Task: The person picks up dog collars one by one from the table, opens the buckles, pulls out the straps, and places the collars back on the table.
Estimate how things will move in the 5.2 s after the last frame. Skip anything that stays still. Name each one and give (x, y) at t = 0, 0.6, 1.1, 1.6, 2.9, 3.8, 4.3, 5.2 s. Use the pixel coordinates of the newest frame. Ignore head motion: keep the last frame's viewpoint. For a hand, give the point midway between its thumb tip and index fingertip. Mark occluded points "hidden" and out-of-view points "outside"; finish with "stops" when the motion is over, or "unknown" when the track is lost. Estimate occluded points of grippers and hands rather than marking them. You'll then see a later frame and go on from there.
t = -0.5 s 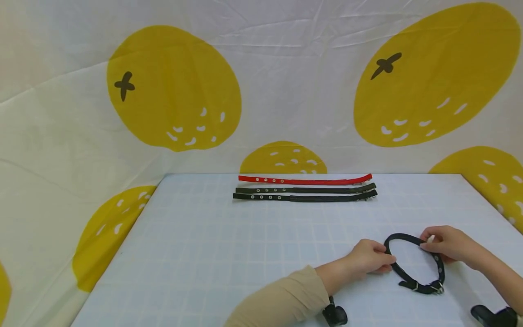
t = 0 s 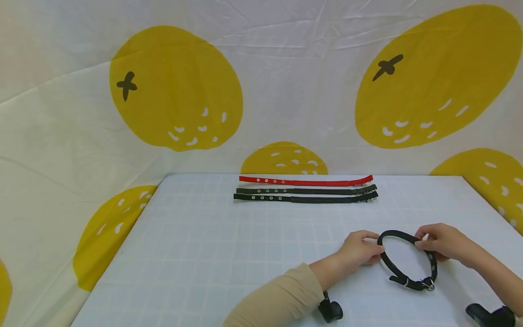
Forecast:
black dog collar with metal buckle: (408, 261) (389, 258) (374, 253) (354, 244) (309, 230) (306, 230) (305, 231) (313, 234)
left hand: (386, 246) (371, 242) (354, 236) (334, 229) (287, 223) (309, 235) (306, 235) (298, 232)
right hand: (417, 247) (398, 242) (382, 238) (364, 227) (314, 251) (311, 236) (313, 235) (320, 225)

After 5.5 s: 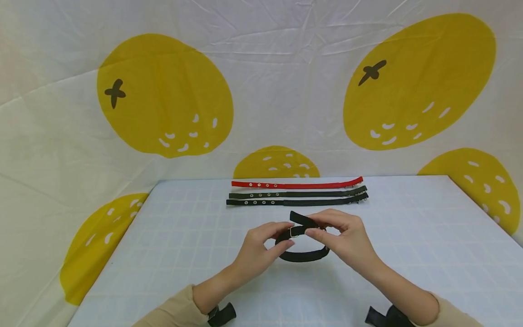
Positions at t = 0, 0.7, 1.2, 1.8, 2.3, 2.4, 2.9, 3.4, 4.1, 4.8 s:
left hand: (293, 237) (278, 224) (282, 230) (286, 232) (289, 233) (288, 233) (281, 228) (277, 226) (275, 226) (285, 233)

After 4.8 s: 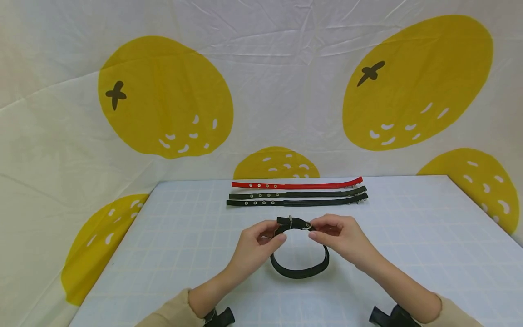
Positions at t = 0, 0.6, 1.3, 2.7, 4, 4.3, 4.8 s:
black dog collar with metal buckle: (299, 248) (298, 247) (297, 248) (295, 245) (306, 217) (306, 215) (303, 213)
left hand: (285, 233) (284, 231) (277, 229) (254, 216) (237, 210) (233, 204) (234, 205)
right hand: (309, 232) (310, 234) (314, 234) (338, 211) (368, 196) stops

